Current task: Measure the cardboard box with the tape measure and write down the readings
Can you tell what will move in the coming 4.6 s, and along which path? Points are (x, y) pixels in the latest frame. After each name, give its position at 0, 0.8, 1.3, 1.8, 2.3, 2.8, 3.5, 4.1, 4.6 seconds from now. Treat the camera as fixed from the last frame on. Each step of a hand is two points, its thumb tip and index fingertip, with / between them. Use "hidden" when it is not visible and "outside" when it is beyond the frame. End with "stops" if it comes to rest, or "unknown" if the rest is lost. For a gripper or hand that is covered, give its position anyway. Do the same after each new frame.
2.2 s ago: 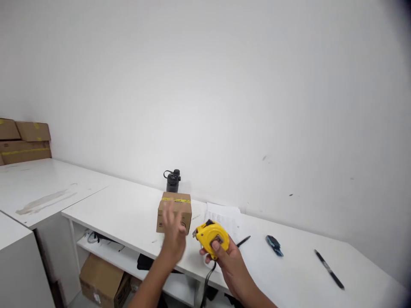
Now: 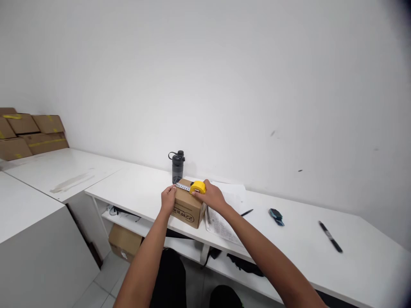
yellow tape measure: (198, 187) (183, 179) (183, 180) (181, 180) (182, 181) (183, 181) (188, 192) (197, 218) (193, 206)
left hand: (175, 188)/(177, 185) (178, 201)/(171, 192) (175, 178)/(177, 178) (175, 179)/(178, 180) (177, 171)/(179, 176) (176, 176)/(178, 179) (187, 180)/(182, 182) (188, 181)/(183, 185) (188, 181)/(181, 186)
right hand: (193, 192)/(202, 189) (182, 181)/(184, 170) (181, 180)/(184, 173) (179, 183)/(184, 173) (180, 183)/(186, 173) (181, 184)/(187, 175) (185, 195)/(191, 183) (193, 220)/(202, 207) (190, 209)/(196, 195)

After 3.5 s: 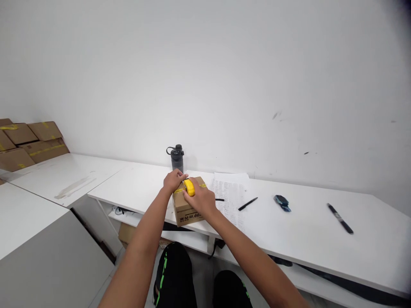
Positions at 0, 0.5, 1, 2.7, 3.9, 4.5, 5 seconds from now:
yellow tape measure: (189, 187) (199, 212) (194, 200) (138, 182) (168, 175) (171, 174) (201, 177)
small printed cardboard box with yellow tape: (191, 203) (191, 203) (191, 203) (191, 203) (175, 196) stops
right hand: (185, 190)/(190, 177) (194, 215)/(203, 201) (191, 204)/(196, 189) (137, 182)/(140, 179) (168, 177)/(167, 166) (172, 179)/(173, 166) (202, 183)/(201, 171)

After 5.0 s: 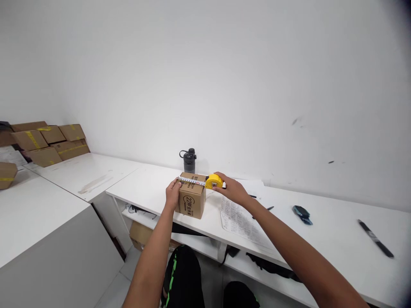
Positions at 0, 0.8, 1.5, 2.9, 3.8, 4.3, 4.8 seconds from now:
yellow tape measure: (214, 181) (214, 184) (212, 183) (207, 182) (235, 260) (239, 272) (257, 244)
left hand: (180, 184)/(179, 178) (180, 183)/(179, 178) (180, 183)/(177, 174) (185, 183)/(195, 176) (231, 250)/(243, 266) (233, 261)/(251, 264) (208, 233)/(209, 236)
right hand: (215, 188)/(214, 175) (214, 190)/(212, 179) (213, 189)/(210, 180) (211, 189)/(205, 180) (241, 259)/(226, 248) (250, 291)/(235, 265) (264, 261)/(246, 234)

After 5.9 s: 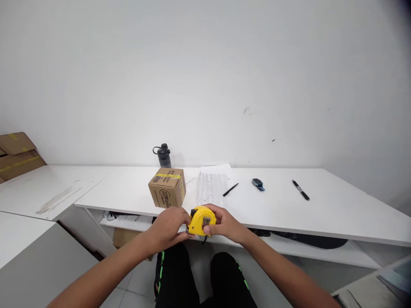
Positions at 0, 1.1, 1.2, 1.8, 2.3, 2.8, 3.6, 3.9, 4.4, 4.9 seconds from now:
yellow tape measure: (202, 221) (202, 191) (210, 187) (214, 186) stops
slim black pen: (231, 189) (221, 181) (229, 176) (242, 184) (239, 185) (240, 185) (241, 184) stops
left hand: (194, 236)/(188, 225) (211, 196)/(200, 182) (215, 192)/(208, 178) (219, 190)/(213, 179) stops
right hand: (204, 231)/(197, 213) (228, 184)/(229, 185) (230, 181)/(229, 182) (231, 181)/(231, 190) (230, 184)/(232, 192) (231, 184)/(233, 192) stops

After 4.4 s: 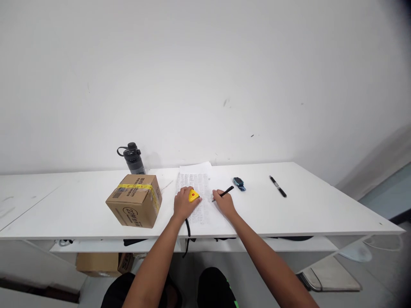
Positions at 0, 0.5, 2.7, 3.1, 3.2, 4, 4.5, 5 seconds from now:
yellow tape measure: (193, 196) (193, 196) hidden (134, 303) (148, 279) (208, 198) (211, 192) (160, 193)
slim black pen: (223, 193) (225, 193) (191, 197) stops
right hand: (214, 191)/(215, 200) (216, 190)/(216, 199) (210, 190)/(209, 190) (172, 263)/(165, 239) (149, 288)/(147, 256) (206, 205)/(214, 184) (208, 199)/(212, 181) (157, 198)/(159, 180)

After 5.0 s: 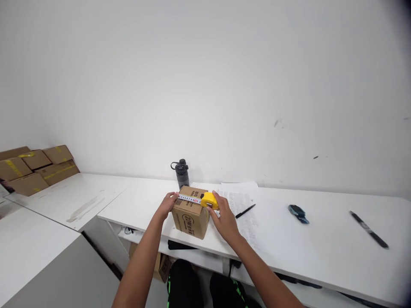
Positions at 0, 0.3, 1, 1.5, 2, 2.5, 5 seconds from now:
yellow tape measure: (209, 201) (209, 201) (209, 200) (194, 236) (191, 240) (189, 219) (212, 226)
left hand: (180, 191)/(177, 194) (180, 190)/(178, 196) (179, 191)/(176, 198) (183, 182)/(180, 186) (202, 174)/(198, 180) (209, 180)/(203, 188) (207, 186)/(202, 189)
right hand: (209, 206)/(211, 190) (211, 207)/(213, 191) (210, 207)/(212, 191) (197, 240)/(199, 220) (185, 247)/(195, 225) (178, 223)/(190, 205) (203, 236)/(207, 209)

